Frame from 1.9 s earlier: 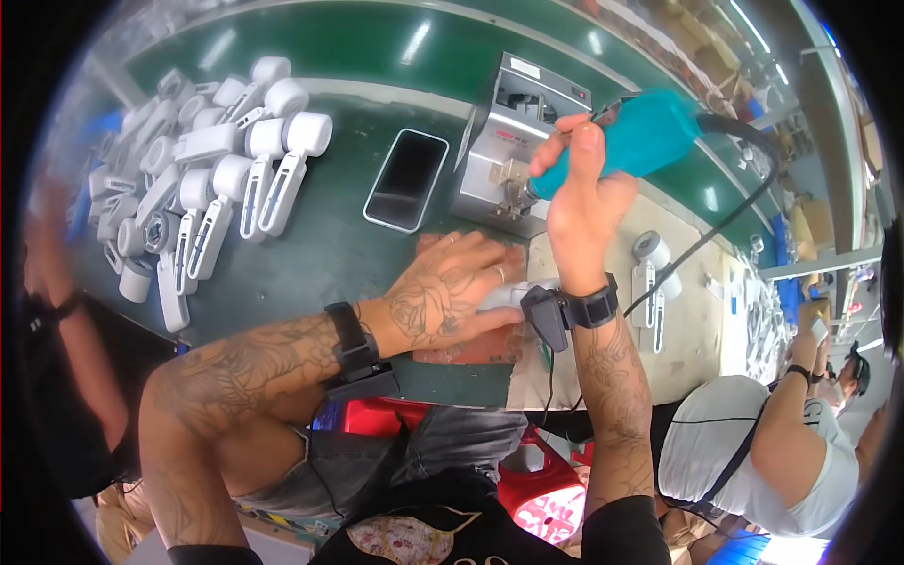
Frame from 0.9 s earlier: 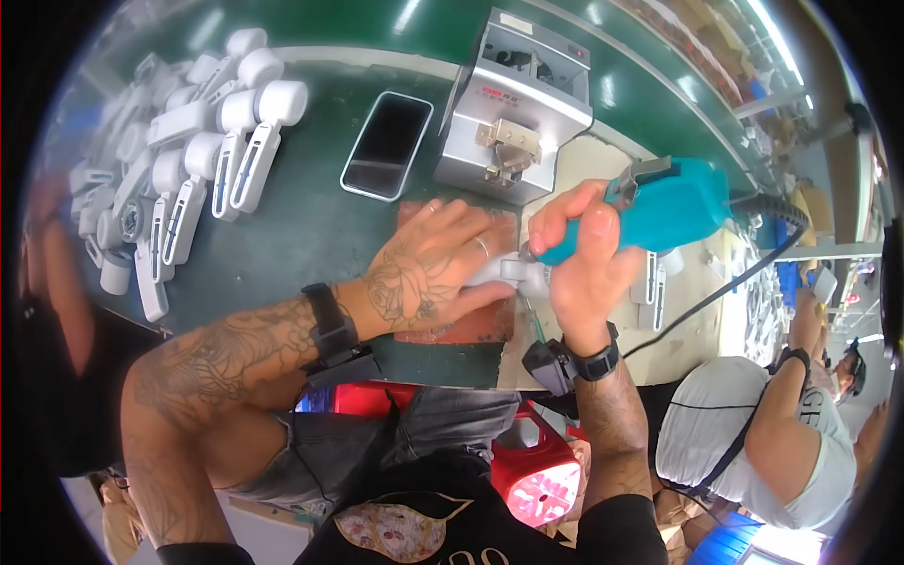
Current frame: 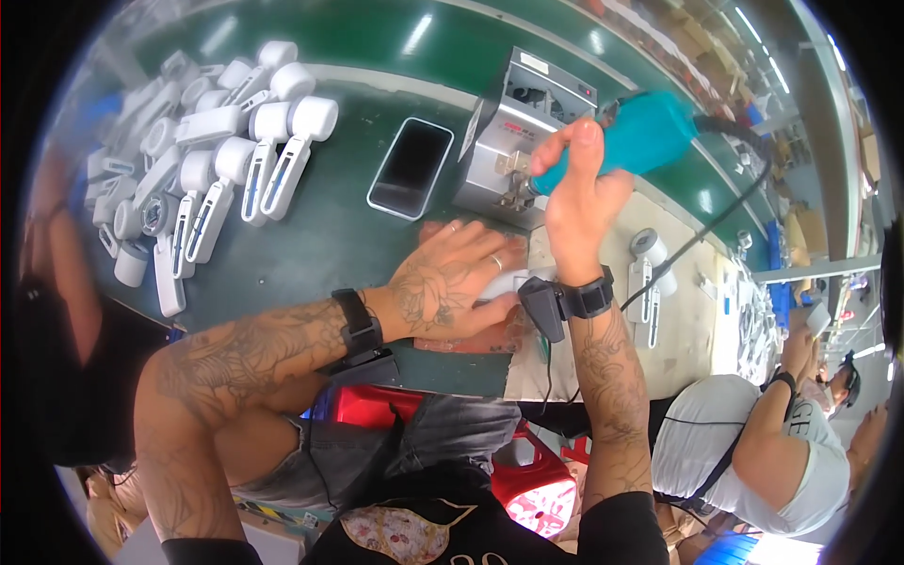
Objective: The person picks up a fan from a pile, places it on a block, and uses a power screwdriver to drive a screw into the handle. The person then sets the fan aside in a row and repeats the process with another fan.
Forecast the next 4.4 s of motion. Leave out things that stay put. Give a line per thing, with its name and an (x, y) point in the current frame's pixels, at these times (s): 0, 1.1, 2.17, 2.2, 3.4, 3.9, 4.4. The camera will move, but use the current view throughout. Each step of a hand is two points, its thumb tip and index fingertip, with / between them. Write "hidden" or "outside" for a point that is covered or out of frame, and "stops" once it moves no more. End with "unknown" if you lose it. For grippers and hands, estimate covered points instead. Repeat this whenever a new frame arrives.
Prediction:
teal power screwdriver: (621, 144) (647, 256) (673, 391) (675, 395) (678, 322) (656, 285) (653, 287)
white handheld fan: (637, 277) (637, 277) (637, 277) (637, 277) (527, 294) (514, 300) (512, 301)
left hand: (505, 303)/(517, 253) (502, 293)/(516, 246) (370, 110)/(377, 89) (431, 136)/(448, 130) (506, 310)/(519, 284) (503, 320)/(511, 286) (511, 318)/(518, 289)
right hand: (585, 123)/(558, 131) (603, 260)/(576, 252) (669, 414)/(630, 365) (665, 419)/(628, 369) (681, 332)/(634, 282) (666, 305)/(599, 241) (646, 307)/(592, 237)

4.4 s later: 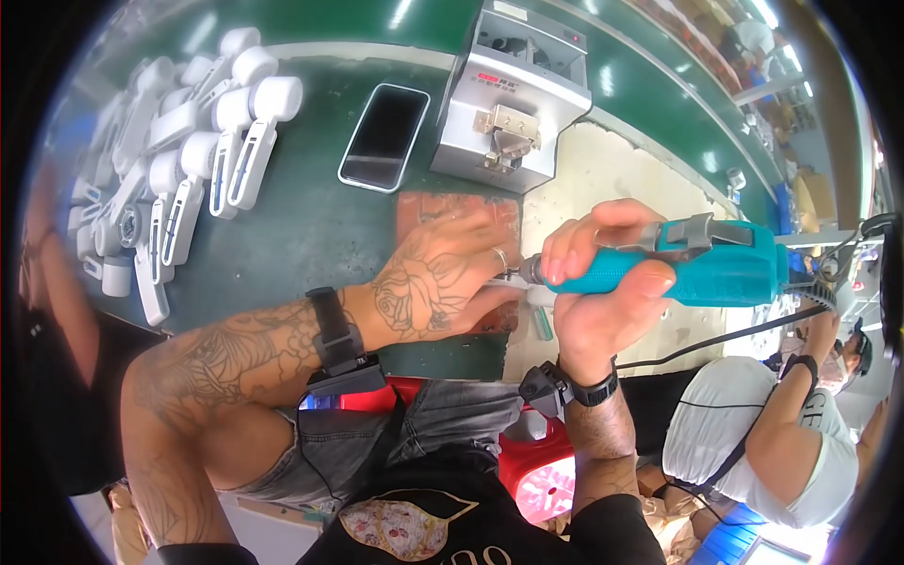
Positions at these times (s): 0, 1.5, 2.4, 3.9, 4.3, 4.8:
teal power screwdriver: (671, 264) hidden (701, 182) (645, 193) (658, 115) (679, 163)
white handheld fan: (506, 280) (510, 286) (515, 263) (506, 263) stops
left hand: (508, 296)/(514, 264) (501, 299)/(494, 265) (503, 274)/(497, 238) (500, 285)/(501, 229) (497, 277)/(505, 237) (497, 271)/(504, 225)

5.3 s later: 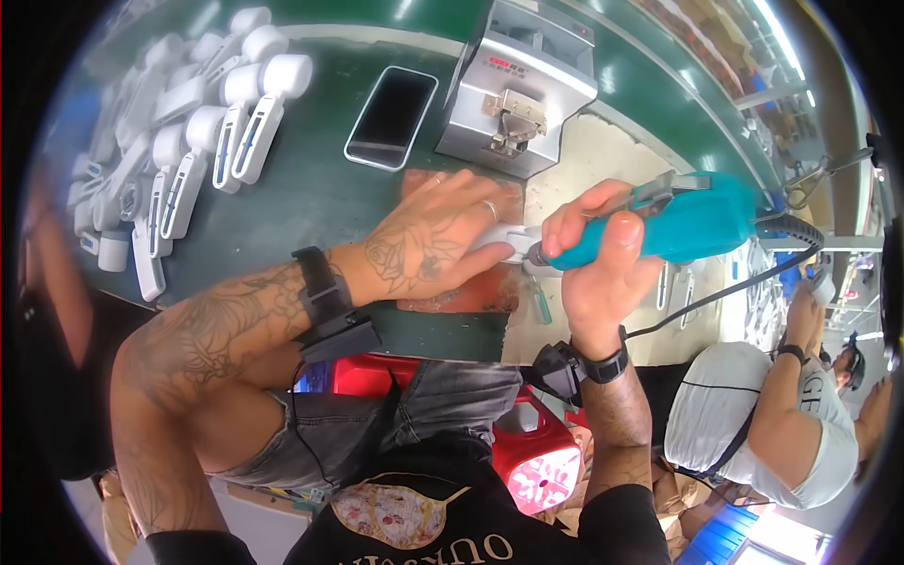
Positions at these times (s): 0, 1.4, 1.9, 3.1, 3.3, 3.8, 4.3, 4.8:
teal power screwdriver: (661, 225) (665, 364) (675, 413) (639, 83) (642, 100) (672, 186) (658, 185) (634, 85)
white handheld fan: (661, 287) (661, 287) (658, 258) (505, 239) (511, 237) (516, 241) (516, 237) (501, 236)
left hand: (497, 254)/(506, 212) (154, 7)/outside (668, 266)/(646, 236) (512, 262)/(520, 218) (503, 256)/(508, 216) (505, 263)/(501, 220) (506, 258)/(503, 211) (502, 251)/(510, 204)
right hand: (631, 225)/(582, 197) (657, 386)/(616, 329) (660, 438)/(636, 378) (592, 39)/(556, 57) (593, 57)/(555, 79) (648, 163)/(593, 149) (622, 172)/(580, 171) (591, 46)/(555, 62)

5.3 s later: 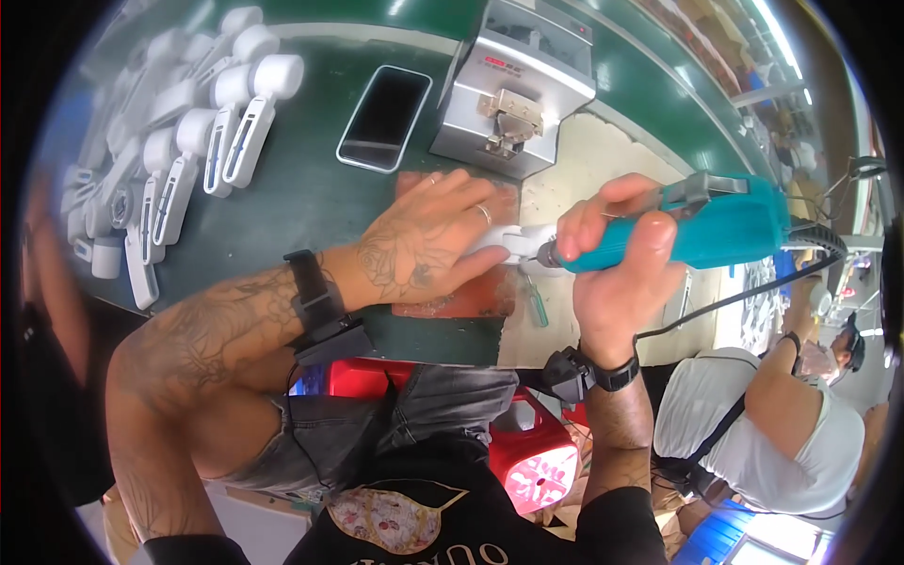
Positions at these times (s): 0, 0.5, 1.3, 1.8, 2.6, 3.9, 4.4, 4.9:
teal power screwdriver: (681, 229) (661, 295) (655, 216) stops
white handheld fan: (508, 240) (541, 243) (455, 176) (455, 208) (459, 222) (476, 233) (470, 230) (463, 206)
small green manual screwdriver: (534, 299) hidden hidden (472, 282) (484, 275) (483, 278) (485, 278) (494, 289)
left hand: (492, 257)/(505, 212) (482, 258)/(506, 207) (373, 209)/(394, 171) (416, 228)/(422, 180) (420, 233)/(426, 186) (424, 240)/(444, 194) (421, 238)/(438, 190) (411, 224)/(418, 181)
right hand: (671, 226)/(604, 188) (600, 296)/(593, 244) (543, 310)/(554, 293) (503, 324)/(495, 290) (505, 325)/(502, 282) (510, 328)/(502, 289) (516, 326)/(508, 289) (521, 336)/(523, 295)

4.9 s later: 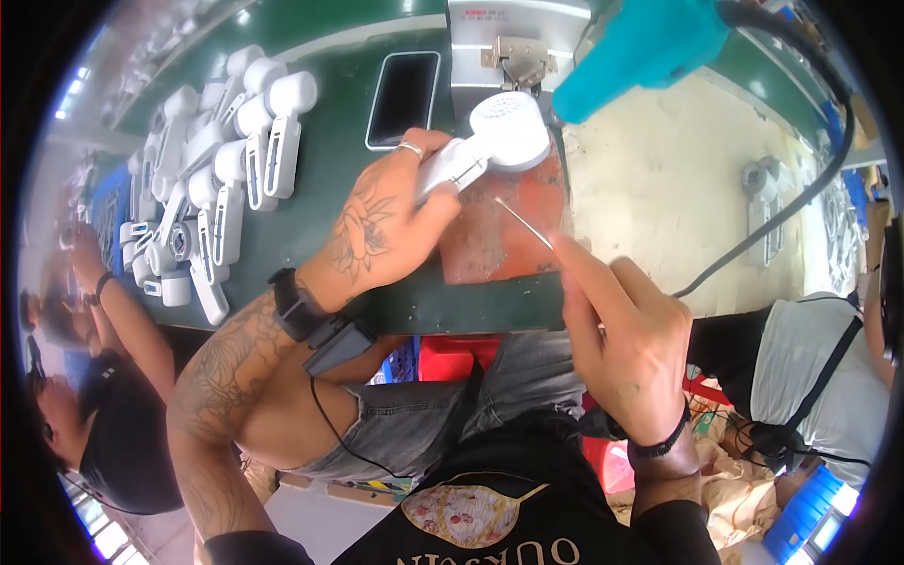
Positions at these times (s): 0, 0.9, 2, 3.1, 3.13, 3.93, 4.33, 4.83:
teal power screwdriver: (643, 49) (695, 169) (717, 147) (752, 380) (738, 383) (782, 339) (787, 314) (757, 244)
white handheld fan: (470, 154) (491, 159) (562, 193) (389, 41) (315, 40) hidden hidden hidden
white handheld fan: (759, 215) (759, 215) (759, 215) (759, 215) (759, 215) (759, 215) (743, 232) (597, 176)
small green manual screwdriver: (544, 240) (568, 278) stops
left hand: (445, 192)/(444, 150) (478, 194)/(481, 133) (551, 210)/(559, 170) (384, 96)/(360, 74) (321, 65)/(299, 61) (754, 191)/(724, 175) (744, 205)/(720, 187) (583, 191)/(572, 167)
right hand: (580, 287)/(570, 239) (660, 188)/(652, 132) (715, 156)/(631, 117) (765, 400)/(693, 298) (752, 424)/(685, 313) (747, 377)/(701, 294) (747, 341)/(720, 284) (738, 250)/(688, 212)

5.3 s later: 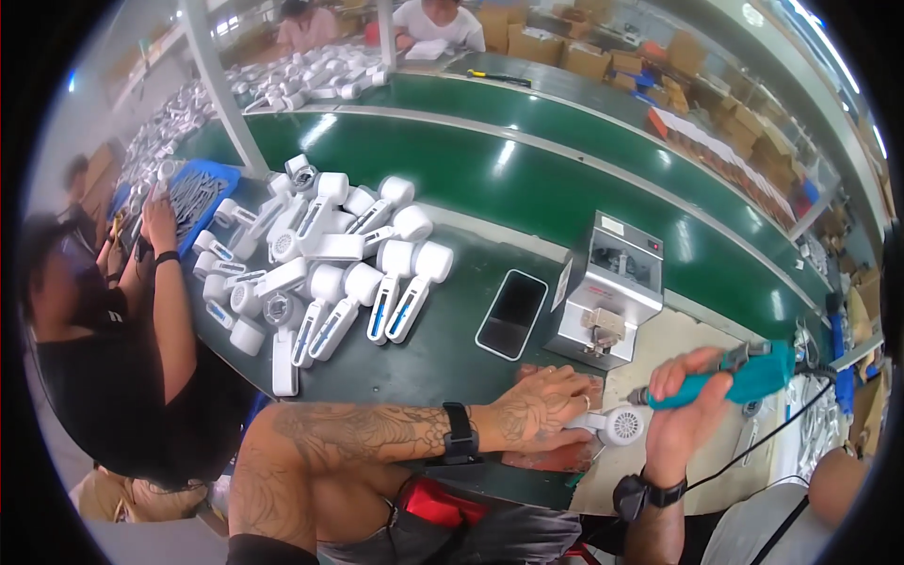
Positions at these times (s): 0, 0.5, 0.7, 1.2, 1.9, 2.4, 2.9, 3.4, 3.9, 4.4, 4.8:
teal power screwdriver: (723, 379) (675, 288) (667, 295) (690, 371) (689, 334) (671, 306) (694, 400) (688, 391) (718, 494) (711, 483) (732, 496)
white handheld fan: (595, 422) (576, 417) (579, 417) (584, 416) (589, 409) (588, 408) (589, 410) (589, 403) (521, 290) hidden hidden
left hand: (582, 437)/(595, 403) (578, 439)/(589, 396) (580, 437)/(594, 398) (576, 435)/(587, 396) (582, 424)/(596, 379) (576, 420)/(586, 385) (576, 420)/(587, 392) (581, 416)/(595, 382) (502, 311)/(495, 279) (287, 182)/(277, 159) (744, 420)/(728, 404)
right hand: (726, 380)/(690, 360) (645, 279)/(627, 282) (639, 291)/(622, 296) (670, 371)/(643, 353) (665, 322)/(641, 320) (652, 296)/(629, 306) (677, 400)/(647, 381) (659, 394)/(639, 385) (737, 492)/(703, 469) (696, 488)/(672, 464) (711, 509)/(701, 481)

